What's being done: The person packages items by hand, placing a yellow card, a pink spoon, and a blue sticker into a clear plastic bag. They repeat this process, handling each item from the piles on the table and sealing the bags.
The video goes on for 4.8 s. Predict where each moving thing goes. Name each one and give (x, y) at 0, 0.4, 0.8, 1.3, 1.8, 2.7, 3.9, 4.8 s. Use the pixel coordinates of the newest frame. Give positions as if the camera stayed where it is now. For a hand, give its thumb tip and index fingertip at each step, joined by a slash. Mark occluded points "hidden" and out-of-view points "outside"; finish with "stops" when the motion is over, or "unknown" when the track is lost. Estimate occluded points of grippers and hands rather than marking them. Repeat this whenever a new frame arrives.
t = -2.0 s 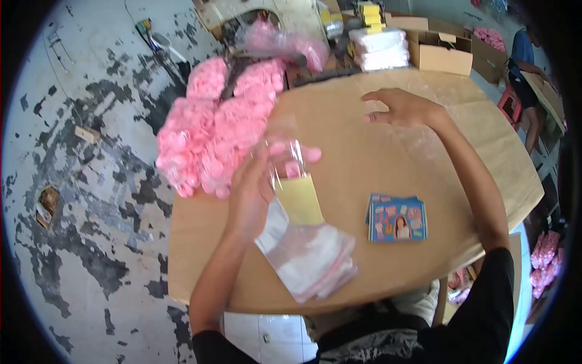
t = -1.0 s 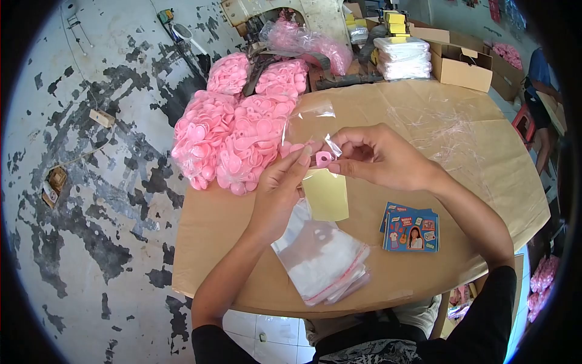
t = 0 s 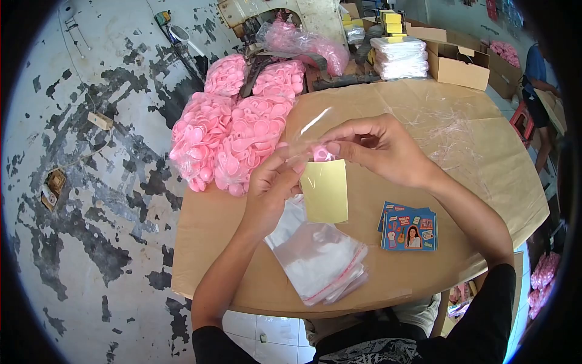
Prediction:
clear bag packed with yellow-backed card and pink spoon: (324, 182) (318, 194) (315, 201) (318, 203) (320, 204) (328, 195) (329, 171) hidden
left hand: (299, 165)/(311, 145) (298, 163)/(310, 154) (296, 166)/(312, 160) (296, 173)/(308, 168) (288, 171)/(305, 172) (302, 172)/(316, 160) (295, 165)/(292, 137) (271, 169)/(297, 175)
right hand: (336, 151)/(323, 146) (349, 162)/(325, 161) (353, 165)/(327, 169) (351, 165)/(330, 171) (353, 164)/(333, 172) (354, 159)/(336, 167) (337, 163)/(342, 156) (530, 235)/(529, 228)

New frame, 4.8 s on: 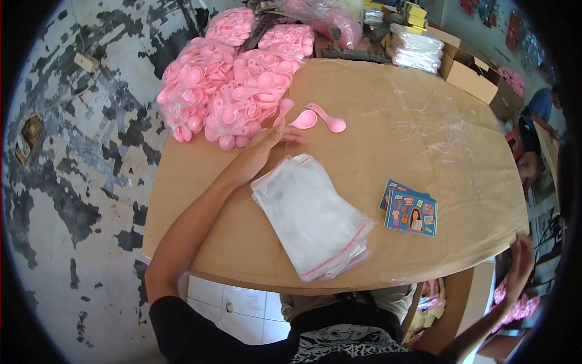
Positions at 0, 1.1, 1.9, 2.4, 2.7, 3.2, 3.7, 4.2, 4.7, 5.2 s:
clear plastic bag: (309, 215) (341, 180) (367, 154) (286, 152) (284, 158) (297, 161) (312, 169) (324, 170) (311, 166) (325, 187)
blue sticker card with yellow back: (411, 214) (411, 214) (411, 214) (413, 209) (395, 170) (369, 194) (366, 201) (361, 200) (364, 197) (365, 198)
left hand: (279, 122)/(303, 134) (331, 227)/(324, 219) (357, 135)/(380, 115) (315, 152)/(326, 144) (313, 156)/(314, 145) (305, 153)/(312, 149) (318, 158)/(314, 143) (338, 177)/(338, 160) (337, 179)/(338, 168) (352, 194)/(355, 186)
right hand: (516, 244)/(515, 238) (363, 163)/(354, 165) (405, 169)/(399, 174) (426, 208)/(427, 192) (409, 177)/(407, 170) (383, 200)/(377, 192) (378, 205)/(372, 197) (373, 206)/(367, 196) (376, 205)/(371, 196) (381, 205)/(375, 196)

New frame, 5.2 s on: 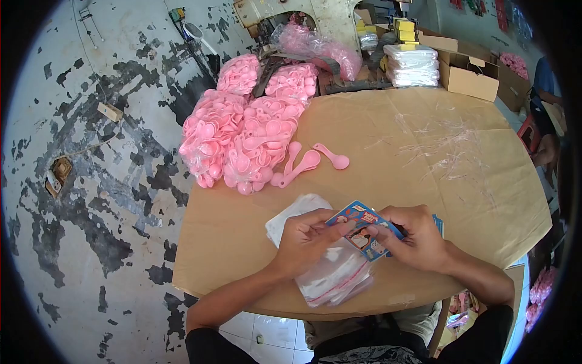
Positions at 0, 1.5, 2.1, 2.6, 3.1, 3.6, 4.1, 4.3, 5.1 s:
clear plastic bag: (323, 223) (261, 200) (267, 182) (278, 184) (273, 181) (240, 169) (260, 175) (287, 143) (340, 211)
blue sticker card with yellow back: (363, 229) (234, 204) (252, 182) (258, 184) (254, 180) (226, 176) (245, 177) (270, 153) (347, 219)
pink plastic spoon: (332, 157) hidden (327, 151) (352, 170) (326, 151) (322, 135) (296, 176) (320, 136) (332, 201)
left hand: (345, 228)/(350, 219) (275, 200)/(257, 170) (275, 176)/(268, 163) (287, 175)/(284, 166) (282, 174)/(274, 160) (240, 161)/(229, 146) (254, 166)/(256, 147) (245, 160)/(264, 148) (336, 223)/(333, 183)
right hand: (372, 235)/(367, 227) (278, 194)/(286, 198) (331, 164)/(323, 153) (344, 169)/(343, 163) (323, 159)/(319, 154) (323, 135)/(318, 132) (294, 171)/(286, 167) (320, 126)/(316, 127) (311, 141)/(304, 122)

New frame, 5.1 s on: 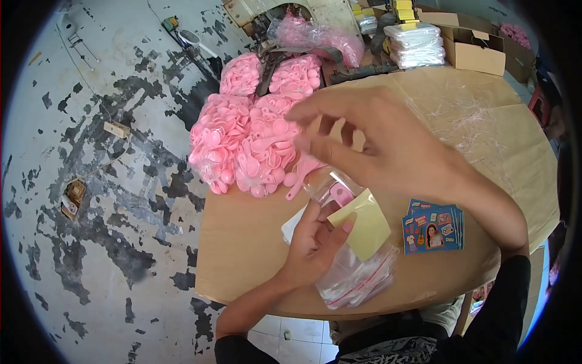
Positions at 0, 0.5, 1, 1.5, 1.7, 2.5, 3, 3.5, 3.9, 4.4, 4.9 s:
clear plastic bag: (354, 214) (333, 232) (327, 240) (324, 248) (320, 240) (311, 215) (312, 214) (309, 215) (318, 218) (318, 203) (320, 202)
blue sticker card with yellow back: (360, 224) (335, 247) (327, 257) (318, 263) (315, 256) (313, 233) (314, 228) (311, 227) (322, 230) (323, 214) (322, 215)
pink plastic spoon: (346, 200) (332, 223) (329, 230) (330, 232) (325, 227) (308, 202) (314, 197) (308, 198) (310, 198) (310, 182) (311, 181)
left hand: (350, 227)/(344, 184) (310, 204)/(329, 182) (303, 206)/(307, 172) (320, 206)/(330, 186) (315, 203)/(324, 178) (282, 181)/(297, 165) (282, 182)/(302, 165) (276, 183)/(302, 176) (280, 182)/(301, 170) (287, 180)/(295, 162) (292, 185)/(300, 168)
right hand: (312, 147)/(303, 126) (322, 185)/(306, 167) (319, 185)/(313, 173) (344, 188)/(338, 174) (336, 176)/(333, 157) (329, 174)/(324, 166) (320, 204)/(314, 195) (318, 206)/(308, 192) (312, 200)/(299, 189) (318, 176)/(308, 171) (322, 177)/(307, 172)

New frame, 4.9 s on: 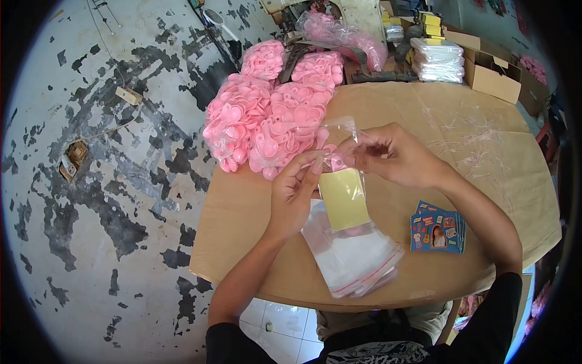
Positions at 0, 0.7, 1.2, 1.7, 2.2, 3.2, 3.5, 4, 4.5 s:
clear plastic bag: (343, 187) (351, 195) (343, 201) (341, 201) (349, 202) (337, 182) (339, 183) (343, 193) (340, 181)
blue sticker card with yellow back: (344, 199) (353, 202) (344, 208) (340, 206) (350, 208) (339, 188) (340, 189) (344, 198) (340, 187)
pink plastic spoon: (337, 165) (341, 172) (337, 172) (338, 172) (342, 173) (324, 155) (325, 155) (337, 165) (327, 155)
left hand: (318, 166)/(326, 152) (325, 174)/(333, 162) (323, 173)/(332, 161) (321, 174)/(332, 167) (333, 187)/(329, 181) (323, 172)/(316, 165) (325, 170)/(317, 165) (336, 183)/(332, 173) (331, 179)/(326, 167)
right hand: (350, 161)/(336, 155) (358, 160)/(338, 157) (358, 165)/(335, 159) (369, 171)/(346, 176) (370, 168)/(351, 176) (365, 172)/(343, 146) (359, 165)/(357, 159) stops

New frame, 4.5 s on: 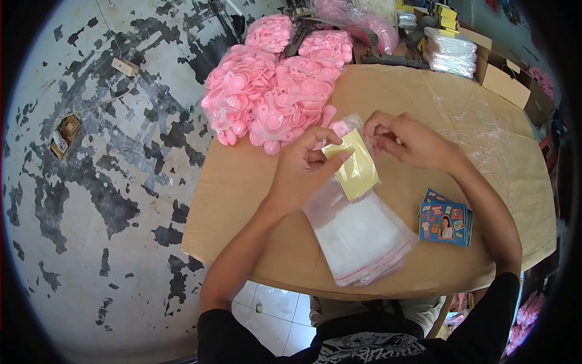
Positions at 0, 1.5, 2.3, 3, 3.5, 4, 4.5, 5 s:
clear plastic bag: (352, 159) (367, 172) (506, 312) hidden hidden hidden hidden hidden
blue sticker card with yellow back: (352, 166) (367, 178) (503, 317) hidden hidden hidden hidden hidden
pink plastic spoon: (340, 130) (356, 140) hidden hidden hidden hidden hidden hidden
clear plastic bag: hidden (358, 229) (358, 229) (358, 219) (395, 211) (377, 191) (367, 168) (367, 168)
blue sticker card with yellow back: (443, 223) (443, 223) (443, 223) (443, 223) (443, 223) (443, 223) (437, 197) (419, 154)
left hand: (343, 156)/(338, 143) (354, 167)/(349, 152) (330, 176)/(320, 150) (329, 172)/(328, 164) (349, 224)/(351, 214) (379, 178)/(388, 167) (355, 143)/(361, 129) (366, 159)/(367, 146)
right hand: (377, 143)/(374, 137) (376, 153)/(385, 152) (528, 268)/(533, 255) (382, 210)/(393, 200) (385, 188)/(382, 183) (405, 206)/(399, 197) (448, 205)/(446, 191) (428, 162)/(423, 164)

